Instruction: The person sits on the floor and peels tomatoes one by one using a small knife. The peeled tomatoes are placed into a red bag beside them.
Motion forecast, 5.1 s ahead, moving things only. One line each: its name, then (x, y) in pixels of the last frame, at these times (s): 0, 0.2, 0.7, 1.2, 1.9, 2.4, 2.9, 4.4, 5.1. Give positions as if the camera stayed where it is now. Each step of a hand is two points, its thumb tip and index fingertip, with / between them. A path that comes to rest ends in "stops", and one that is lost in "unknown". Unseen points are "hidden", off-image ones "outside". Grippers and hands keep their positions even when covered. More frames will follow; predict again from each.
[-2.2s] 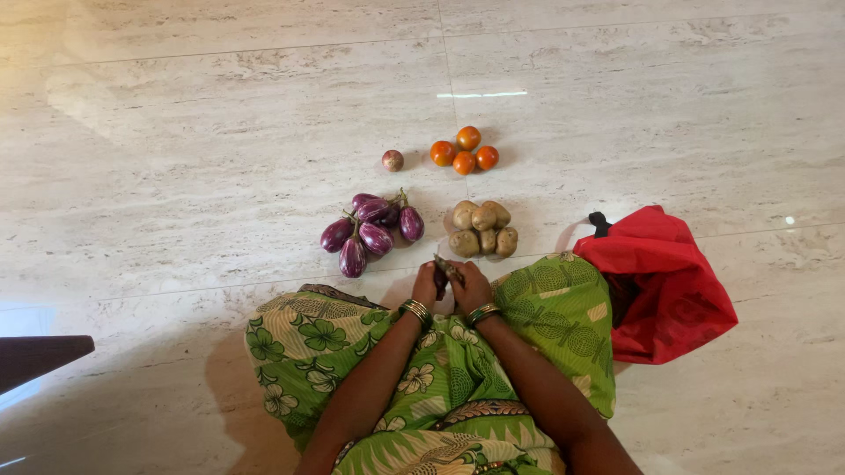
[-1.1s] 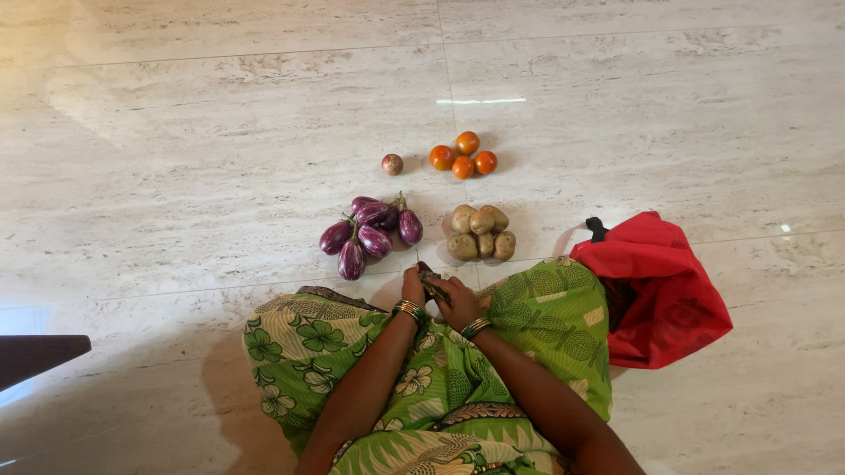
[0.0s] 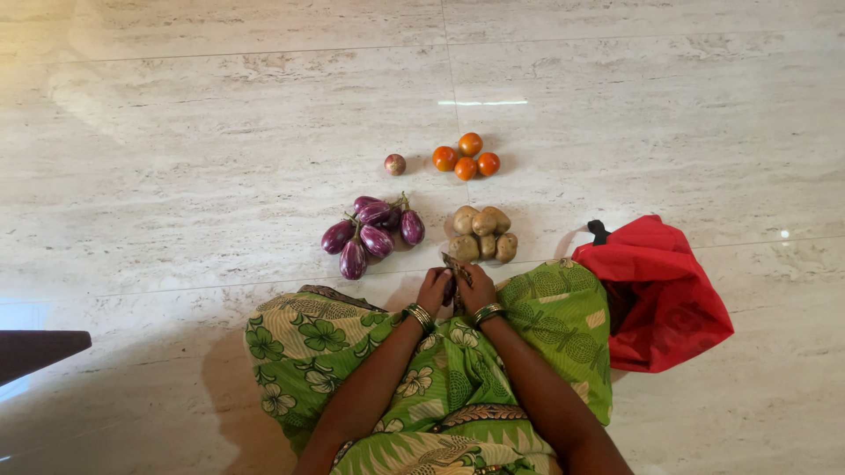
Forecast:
folded checked cloth: (457, 268) (432, 286) (441, 276) (459, 267) (445, 275) (465, 268) (453, 275) (462, 261) (448, 270)
small dark purple eggplant: (448, 284) (421, 282) (432, 282) (448, 283) (434, 277) (454, 284) (443, 279) (452, 278) (439, 277)
left hand: (448, 269)/(450, 270) (413, 260)/(417, 268) (420, 258)/(430, 265) (445, 266)/(450, 267) (421, 261)/(429, 260) (452, 268)/(450, 262) (434, 266)/(439, 265) (447, 268)/(448, 262) (428, 264)/(433, 261)
right hand: (458, 274)/(460, 262) (435, 298)/(430, 282) (445, 286)/(442, 272) (457, 268)/(463, 258) (446, 280)/(444, 269) (463, 262)/(460, 257) (452, 277)/(449, 266) (462, 263)/(463, 257) (451, 278)/(447, 265)

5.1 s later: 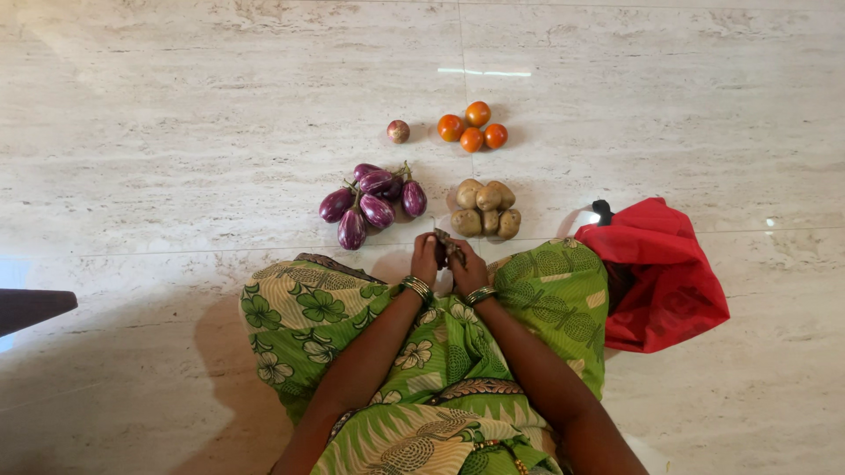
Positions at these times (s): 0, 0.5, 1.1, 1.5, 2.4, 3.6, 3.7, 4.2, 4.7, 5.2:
folded checked cloth: (450, 245) (467, 242) (466, 242) (444, 255) (455, 241) (455, 244) (437, 254) (428, 263) (425, 263) (430, 254)
small dark purple eggplant: (440, 252) (455, 256) (455, 258) (432, 258) (443, 257) (443, 256) (426, 253) (405, 228) (382, 191) (381, 202)
left hand: (430, 238)/(435, 235) (453, 248)/(450, 238) (448, 247)/(447, 241) (421, 238)/(424, 240) (434, 238)/(440, 241) (430, 241)/(439, 249) (411, 235)/(419, 239) (415, 224)/(401, 223) (393, 207)/(373, 185) (401, 224)/(385, 203)
right hand: (453, 254)/(450, 240) (466, 239)/(466, 231) (462, 241)/(464, 235) (442, 257)/(441, 250) (455, 244)/(460, 242) (450, 247)/(458, 250) (437, 264)/(442, 261) (425, 266)/(431, 265) (426, 269)/(431, 267) (430, 258)/(435, 253)

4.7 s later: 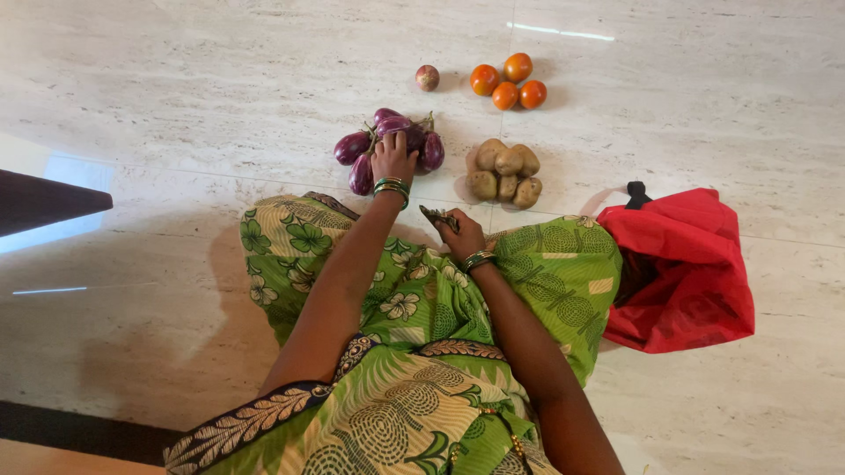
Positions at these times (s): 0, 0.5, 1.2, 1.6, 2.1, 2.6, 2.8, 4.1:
folded checked cloth: (438, 218) (445, 209) (660, 284) hidden hidden hidden hidden hidden
red fabric bag: (680, 270) (680, 270) (680, 270) (667, 259) (672, 254) (682, 250) (688, 246) (686, 259)
left hand: (417, 154)/(399, 129) (421, 173)/(408, 150) (458, 254)/(450, 245) (455, 259)/(449, 251) (458, 255)/(450, 249) (458, 252)/(452, 249) (459, 250)/(453, 247) (468, 254)/(462, 249)
right hand: (438, 223)/(443, 222) (444, 213)/(451, 208) (653, 284)/(655, 279) (685, 220)/(685, 215) (679, 237)/(691, 230) (677, 232)/(688, 233) (686, 229)/(697, 230) (666, 258)/(676, 270)

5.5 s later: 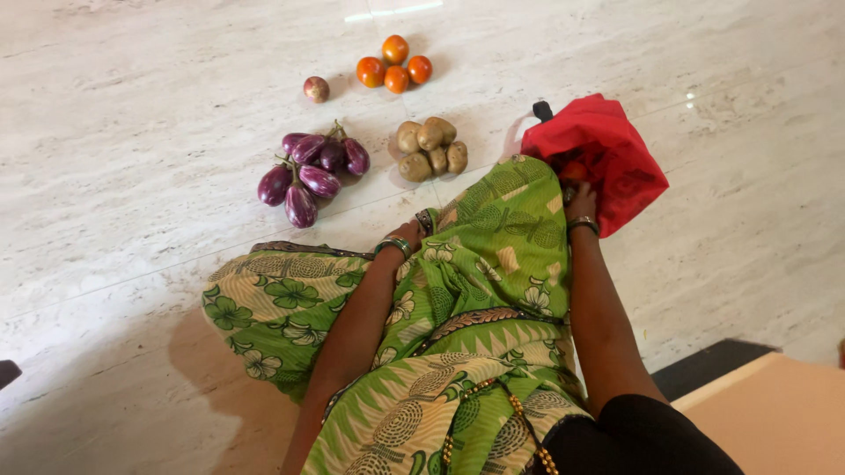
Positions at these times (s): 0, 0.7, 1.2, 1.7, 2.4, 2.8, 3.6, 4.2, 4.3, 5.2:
folded checked cloth: hidden (473, 157) (413, 193) (374, 211) (370, 203) (372, 204) (387, 190) (382, 197) (393, 186) (376, 191)
orange-red tomato: hidden (458, 161) (389, 203) (364, 196) (358, 200) (355, 200) (373, 203) (372, 197) (382, 203) (363, 204)
left hand: (425, 235)/(415, 230) (424, 189)/(426, 182) (383, 191)/(376, 194) (344, 187)/(371, 190) (342, 194)/(355, 195) (338, 195)/(359, 195) (356, 190)/(366, 194) (357, 188)/(366, 194) (369, 190)/(377, 192) (347, 191)/(358, 195)
right hand: (551, 191)/(580, 174) (450, 169)/(481, 137) (410, 197)/(404, 181) (381, 221)/(365, 194) (389, 215)/(369, 183) (394, 213)/(369, 189) (392, 196)/(390, 186) (390, 205)/(382, 188) (395, 192)/(396, 189) (389, 206)/(379, 188)

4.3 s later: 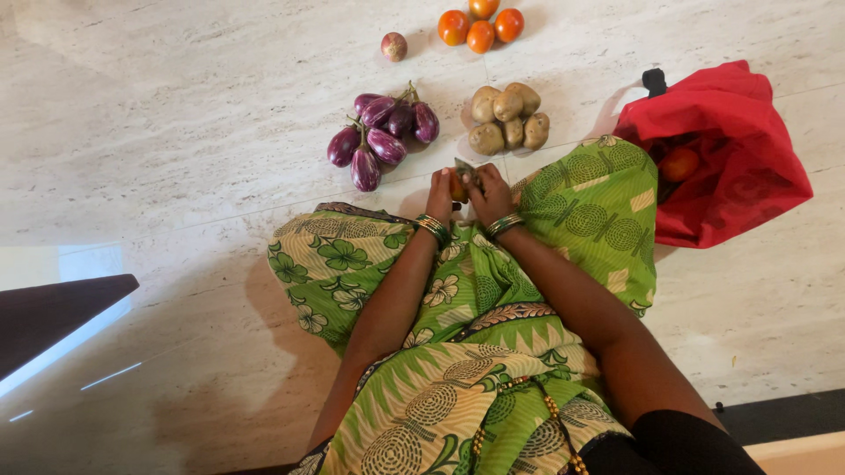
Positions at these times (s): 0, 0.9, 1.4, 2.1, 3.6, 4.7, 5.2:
folded checked cloth: (467, 173) (447, 179) (470, 161) (456, 172) (470, 162) (465, 172) (436, 194)
orange-red tomato: (457, 186) (439, 183) (458, 186) (442, 183) (456, 182) (449, 183) (426, 179)
left hand: (444, 171)/(453, 173) (422, 169)/(435, 172) (444, 174)/(455, 175) (426, 170)/(441, 170) (451, 174)/(450, 169) (439, 176)/(444, 174) (408, 173)/(425, 174)
right hand: (469, 180)/(471, 176) (458, 196)/(450, 176) (468, 172)/(468, 174) (455, 186)/(458, 185) (470, 175)/(461, 173) (460, 179)/(454, 184) (435, 202)/(430, 176)

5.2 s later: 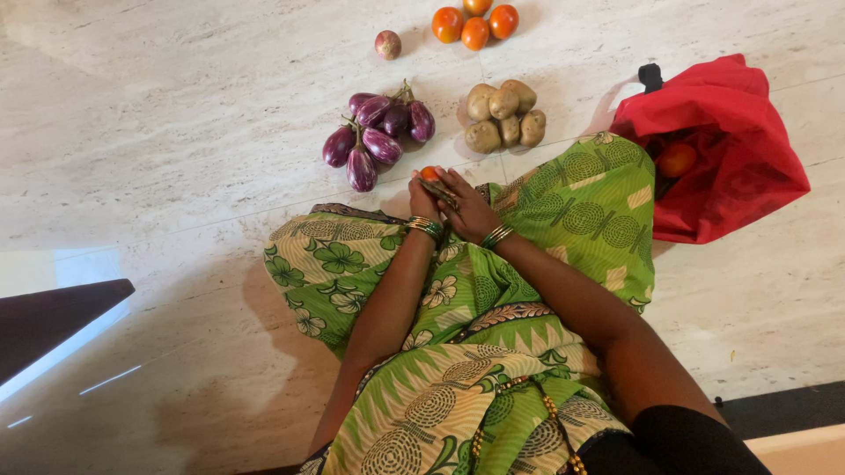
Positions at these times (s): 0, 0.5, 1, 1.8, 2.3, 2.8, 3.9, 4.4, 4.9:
folded checked cloth: (440, 193) (441, 188) (452, 173) (478, 161) (448, 175) (438, 189) (446, 178) (465, 158) (477, 153)
orange-red tomato: (430, 177) (432, 178) (447, 183) (468, 186) (441, 181) (429, 177) (439, 183) (457, 183) (471, 187)
left hand: (412, 172)/(429, 172) (420, 167)/(433, 165) (435, 172)/(440, 172) (466, 179)/(464, 172) (426, 170)/(436, 173) (411, 170)/(430, 172) (427, 169)/(435, 169) (453, 178)/(453, 172) (472, 183)/(464, 168)
right hand: (439, 201)/(433, 175) (445, 198)/(437, 171) (460, 185)/(453, 166) (478, 165)/(465, 167) (454, 189)/(448, 167) (445, 202)/(434, 177) (455, 191)/(446, 172) (469, 170)/(461, 166) (483, 160)/(465, 161)

